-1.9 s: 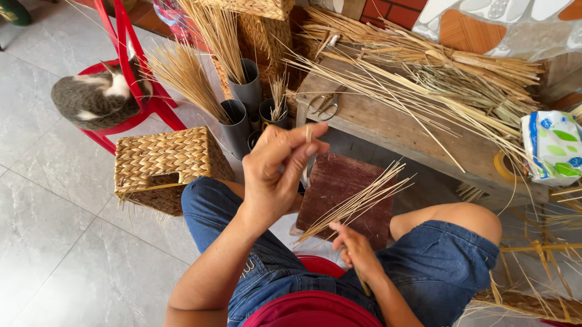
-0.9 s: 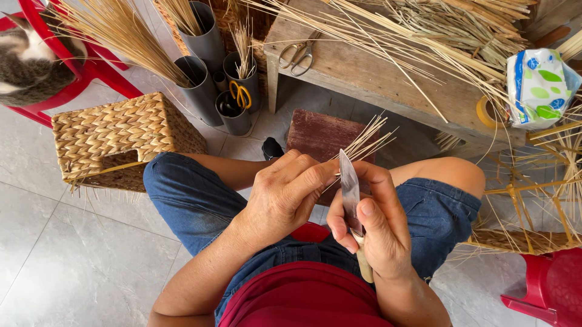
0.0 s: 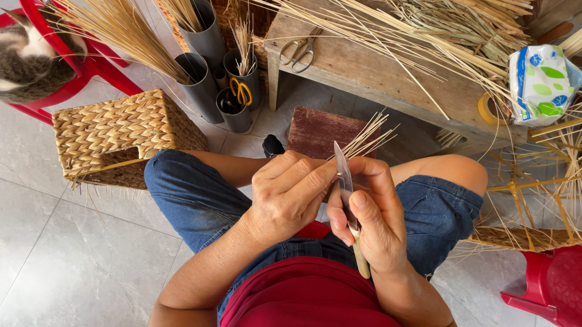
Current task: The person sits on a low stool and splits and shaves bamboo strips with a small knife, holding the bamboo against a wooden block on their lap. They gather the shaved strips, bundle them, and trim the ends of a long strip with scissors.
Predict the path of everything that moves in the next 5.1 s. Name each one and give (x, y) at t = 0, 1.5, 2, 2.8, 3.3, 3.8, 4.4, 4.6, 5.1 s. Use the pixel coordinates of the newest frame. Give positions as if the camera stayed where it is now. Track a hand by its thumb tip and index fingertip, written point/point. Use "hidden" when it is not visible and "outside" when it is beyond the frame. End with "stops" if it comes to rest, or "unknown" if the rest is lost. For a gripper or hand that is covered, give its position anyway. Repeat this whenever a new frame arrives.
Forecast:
small knife with pale wooden handle: (350, 209) (336, 231) (329, 208) (335, 190) (382, 177) (401, 186) (348, 189) (356, 189) (342, 211)
long flat bamboo strip: (335, 175) hidden (328, 148) (283, 114) (390, 140) (395, 168) (325, 165) (307, 150) (318, 166)
thin bamboo sliver: hidden hidden (350, 118) (268, 69) (314, 134) (330, 161) hidden hidden hidden
left hand: (331, 181)/(337, 159) (333, 176)/(331, 171) (317, 167)/(317, 137) (280, 100)/(283, 97) (319, 128)/(323, 123) (336, 158)/(337, 143) (329, 196)/(349, 175) (309, 165)/(327, 136) (320, 169)/(323, 155)
right hand: (361, 193)/(345, 166) (322, 191)/(314, 174) (312, 169)/(303, 166) (326, 169)/(314, 168) (378, 157)/(374, 160) (401, 166)/(395, 164) (356, 164)/(325, 161) (363, 170)/(338, 151) (353, 190)/(331, 157)

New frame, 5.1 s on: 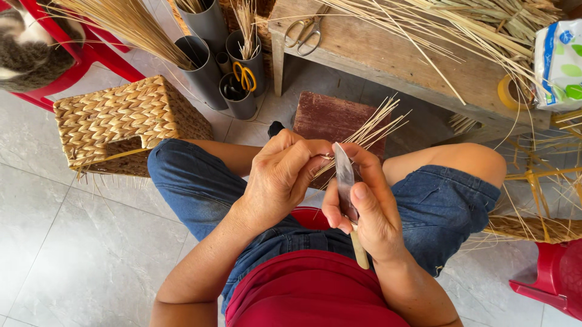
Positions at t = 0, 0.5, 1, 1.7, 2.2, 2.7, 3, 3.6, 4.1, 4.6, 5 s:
small knife with pale wooden handle: (350, 205) (346, 217) (336, 202) (329, 182) (405, 154) outside (549, 302) (368, 231) (367, 232) (367, 233) (370, 237)
long flat bamboo strip: (326, 157) (321, 166) (308, 148) (262, 141) (150, 150) (225, 157) (312, 166) (324, 184) (346, 182) (346, 184) (347, 187)
long curly bamboo shaving: hidden hidden hidden (316, 123) (376, 109) (564, 138) hidden hidden hidden hidden hidden
left hand: (327, 161)/(331, 146) (322, 170)/(326, 158) (303, 151)/(306, 139) (231, 147)/(230, 148) outside unknown
right hand: (362, 184)/(339, 148) (344, 196)/(328, 159) (332, 174)/(318, 145) (323, 139)/(320, 119) (423, 108)/(425, 100) outside outside (389, 212)/(363, 166) (386, 214)/(358, 176) (386, 215)/(359, 176) (389, 221)/(361, 179)

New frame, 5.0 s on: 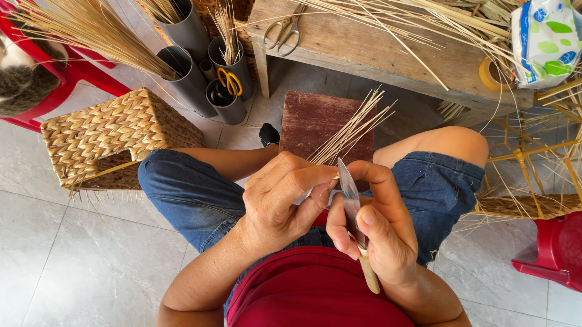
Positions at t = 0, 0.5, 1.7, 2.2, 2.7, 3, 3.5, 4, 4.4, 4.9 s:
small knife with pale wooden handle: (357, 226) (354, 227) (352, 221) (359, 215) (355, 211) (352, 212) (346, 211) (333, 225) (336, 219) (318, 210)
long flat bamboo strip: (331, 179) (328, 182) (334, 177) (337, 176) (338, 176) (335, 176) (329, 177) (313, 164) (319, 152) (279, 123)
left hand: (332, 180)/(329, 171) (330, 179)/(329, 171) (332, 176)/(329, 172) (333, 180)/(333, 172) (335, 178)/(331, 173) (329, 177)/(327, 173) (328, 183)/(318, 174) (309, 161)/(299, 163) (315, 165)/(314, 135) (289, 110)/(289, 116)
right hand: (373, 208)/(345, 170) (367, 210)/(345, 171) (362, 197)/(342, 170) (366, 183)/(343, 171) (364, 186)/(344, 166) (361, 189)/(343, 171) (350, 187)/(336, 172) (313, 172)/(303, 165) (314, 167)/(301, 157) (290, 165)/(285, 163)

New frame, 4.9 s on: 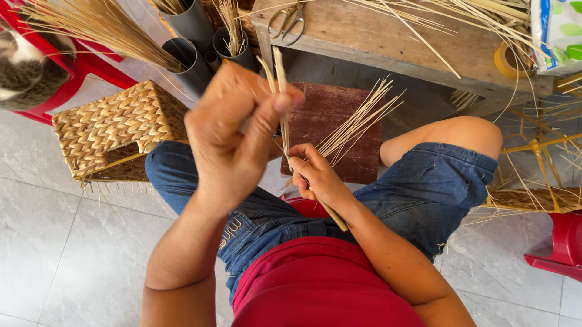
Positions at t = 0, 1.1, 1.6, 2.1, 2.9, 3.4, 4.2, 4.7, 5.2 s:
small knife with pale wooden handle: (323, 202) (340, 159) (359, 174) (351, 186) (360, 173) (366, 170) (364, 137) (362, 110) (475, 87)
long flat bamboo strip: (283, 114) (311, 107) (372, 130) (354, 130) hidden hidden hidden hidden hidden
bundle of thin bamboo strips: (346, 132) (346, 132) (346, 132) (346, 132) (360, 120) (359, 107) (387, 44) (403, 34) (402, 73)
thin bamboo sliver: (270, 82) (283, 108) (303, 108) (332, 145) hidden hidden hidden hidden hidden
left hand: (290, 99)/(290, 105) (255, 15)/(259, 25) (311, 28)/(311, 38) (338, 139)/(326, 127) (334, 160)/(329, 154) (335, 152)/(329, 155) (331, 124)/(341, 106) (326, 149)/(329, 167) (306, 146)/(305, 164)
right hand: (295, 156)/(290, 155) (318, 151)/(314, 154) (351, 152)/(349, 148) (345, 166)/(351, 160) (352, 162)/(352, 147) (361, 149)/(361, 144) (332, 114)/(335, 105) (347, 99)/(343, 105) (485, 56)/(462, 71)

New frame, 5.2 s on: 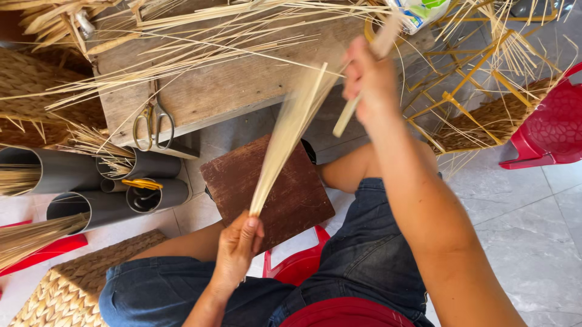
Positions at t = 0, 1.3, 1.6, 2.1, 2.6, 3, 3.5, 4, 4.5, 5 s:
small knife with pale wooden handle: (366, 74) (421, 87) (425, 81) (439, 93) (408, 177) (380, 243) (377, 228) (373, 213) (370, 198) (365, 195)
bundle of thin bamboo strips: (280, 150) (199, 130) (206, 129) (198, 129) (172, 153) (153, 180) (155, 171) (145, 174) (143, 164) (132, 181)
left hand: (252, 216)/(261, 232) (216, 175)/(232, 175) (219, 171)/(236, 172) (213, 167)/(228, 168) (183, 175)/(196, 172) (148, 185)/(161, 187) (160, 191)/(171, 195) (154, 204)/(167, 207) (152, 190)/(165, 194) (147, 210)/(158, 214)
right hand: (357, 44)/(347, 64) (397, 66)/(401, 71) (400, 68)/(398, 75) (423, 76)/(420, 77) (394, 175)/(389, 173) (372, 232)/(367, 236) (365, 180)/(366, 179) (369, 177)/(372, 181) (364, 180)/(365, 184) (372, 161)/(375, 168)

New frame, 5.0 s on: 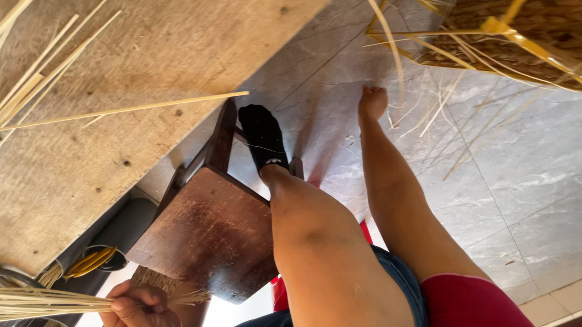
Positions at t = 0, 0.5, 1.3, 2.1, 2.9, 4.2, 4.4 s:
small knife with pale wooden handle: (363, 127) (356, 126) outside (278, 89) outside (239, 209) (222, 231)
bundle of thin bamboo strips: (68, 302) (72, 305) (108, 265) outside outside (190, 287) (174, 240)
curled bamboo strand: hidden hidden (204, 236) (49, 283) (337, 2) hidden hidden
left hand: (113, 305)/(131, 290) (117, 305)/(129, 288) (206, 283)/(216, 247) outside/(105, 315) outside/(118, 313) (188, 290)/(183, 275) (200, 262)/(203, 249)
right hand: (364, 74)/(370, 80) (343, 108)/(340, 110) outside (258, 104)/(245, 104) outside (243, 191)/(224, 184) (223, 233)/(198, 219)

